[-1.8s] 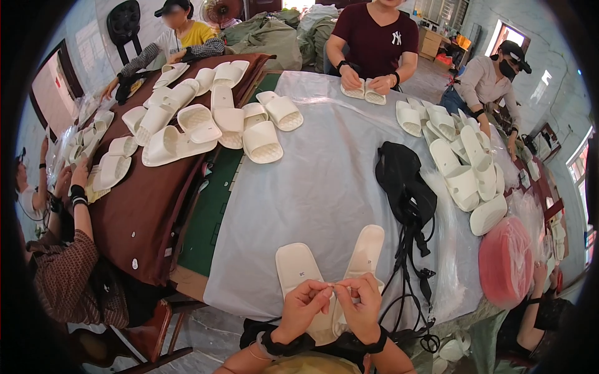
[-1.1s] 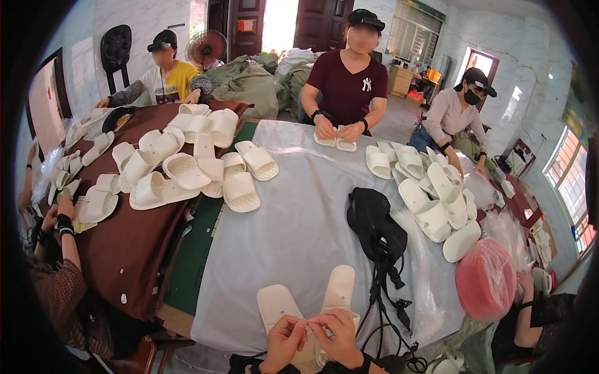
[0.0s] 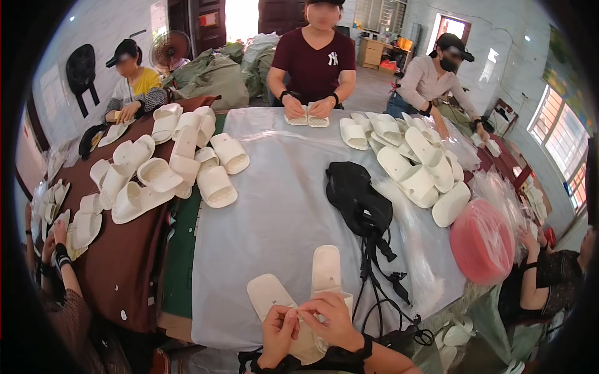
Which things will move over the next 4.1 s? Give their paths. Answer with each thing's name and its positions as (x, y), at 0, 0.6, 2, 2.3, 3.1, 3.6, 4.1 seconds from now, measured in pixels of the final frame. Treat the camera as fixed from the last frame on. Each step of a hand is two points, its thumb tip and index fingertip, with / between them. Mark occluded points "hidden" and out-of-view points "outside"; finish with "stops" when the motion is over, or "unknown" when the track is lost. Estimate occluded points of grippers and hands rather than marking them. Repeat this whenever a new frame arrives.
left hand: (292, 312)/(294, 315) (298, 313)/(302, 314) (294, 310)/(296, 314) (285, 312)/(291, 310) (284, 313)/(289, 307) (288, 311)/(288, 303) (290, 317)/(286, 315)

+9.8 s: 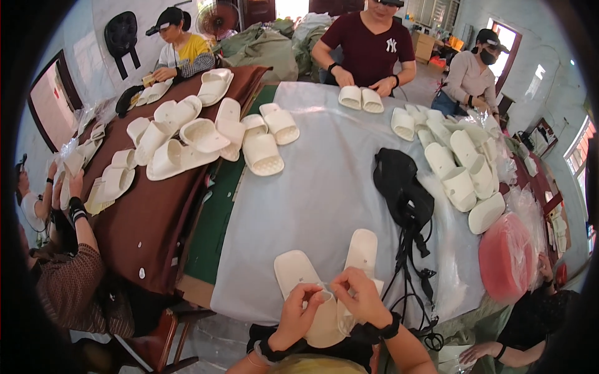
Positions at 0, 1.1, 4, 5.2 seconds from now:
white slide slipper: (305, 295) (311, 298) (510, 225) (510, 225)
white slide slipper: (360, 271) (357, 284) (521, 266) (521, 266)
white slide slipper: (263, 153) (263, 153) (254, 159) (376, 290)
left hand: (319, 296)/(318, 292) (300, 299)/(295, 290) (249, 160)/(240, 166) (322, 230)/(326, 223)
right hand: (334, 290)/(337, 285) (350, 297)/(348, 274) (342, 327)/(335, 319) (400, 315)/(398, 296)

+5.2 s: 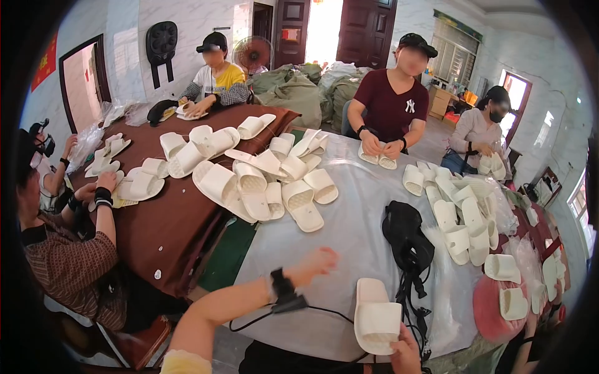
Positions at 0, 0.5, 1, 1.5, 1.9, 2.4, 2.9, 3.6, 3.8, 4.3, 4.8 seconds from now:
white slide slipper: (376, 316) (398, 325) (377, 299) (365, 303) (365, 303) (365, 303) (356, 299) (338, 299) (341, 290) stops
white slide slipper: (302, 206) (314, 227) (310, 281) (306, 278) (314, 296) (317, 290) (315, 291) (300, 287) stops
white slide slipper: (320, 185) (320, 185) (320, 185) (349, 245) (310, 190) (305, 201) stops
white slide slipper: (272, 201) (272, 201) (272, 201) (272, 201) (295, 252) (319, 179) stops
left hand: (334, 265)/(337, 261) (317, 241)/(316, 244) (293, 308)/(291, 306) (287, 307)/(291, 305) (293, 312)/(296, 320) (289, 328)/(276, 312) outside (299, 336)/(297, 318) (305, 338)/(298, 317) (306, 333)/(298, 311) unknown
right hand: (395, 344)/(394, 328) (430, 336)/(425, 328) (403, 274)/(401, 272) (343, 256)/(345, 246) (309, 171)/(316, 166) (359, 287)/(369, 253) (366, 295)/(358, 266) (334, 291)/(337, 266) (329, 299)/(328, 283) (312, 307)/(311, 303) (309, 311)/(310, 307)

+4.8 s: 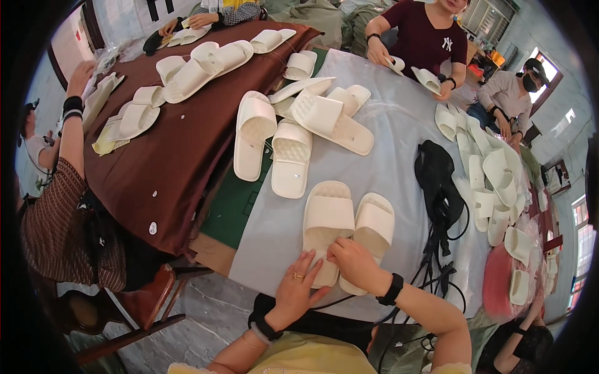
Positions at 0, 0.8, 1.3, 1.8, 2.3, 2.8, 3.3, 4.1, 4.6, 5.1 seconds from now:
white slide slipper: (326, 231) (327, 231) (326, 230) (334, 226) (338, 223) (325, 229) (335, 233) (339, 232) (343, 237) (344, 239)
thin clear plastic tie: hidden hidden hidden hidden hidden hidden hidden hidden (464, 293) (341, 329)
small size sticker: hidden hidden (335, 254) (176, 231) (154, 229) stops
right hand: (332, 260)/(333, 255) (330, 259)/(332, 253) (336, 255)/(338, 253) (180, 228)/(187, 225) (176, 219)/(178, 221) (394, 327)/(382, 323) (513, 293)/(507, 292) (506, 276)/(503, 275) (470, 299)/(467, 298) (345, 351)/(344, 355)

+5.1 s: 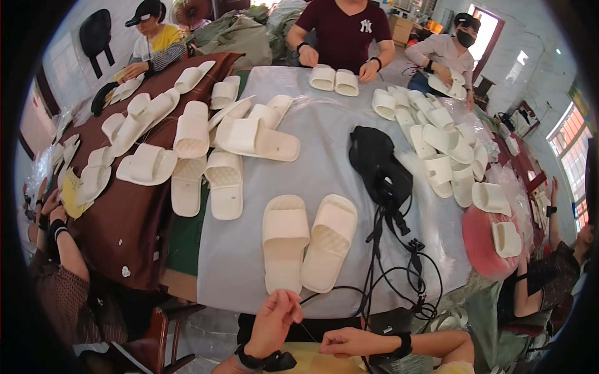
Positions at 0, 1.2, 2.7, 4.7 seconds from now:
white slide slipper: (328, 242) (333, 239) (330, 271) (326, 280)
white slide slipper: (285, 243) (285, 243) (285, 243) (279, 261)
thin clear plastic tie: (308, 331) (339, 262) (333, 225) (282, 233)
left hand: (285, 294)/(302, 296) (331, 268)/(347, 273) (324, 276)/(333, 275) (285, 261)/(290, 261)
right hand: (322, 351)/(325, 355) (352, 237)/(346, 215) (331, 216)/(329, 219) (284, 238)/(283, 239)

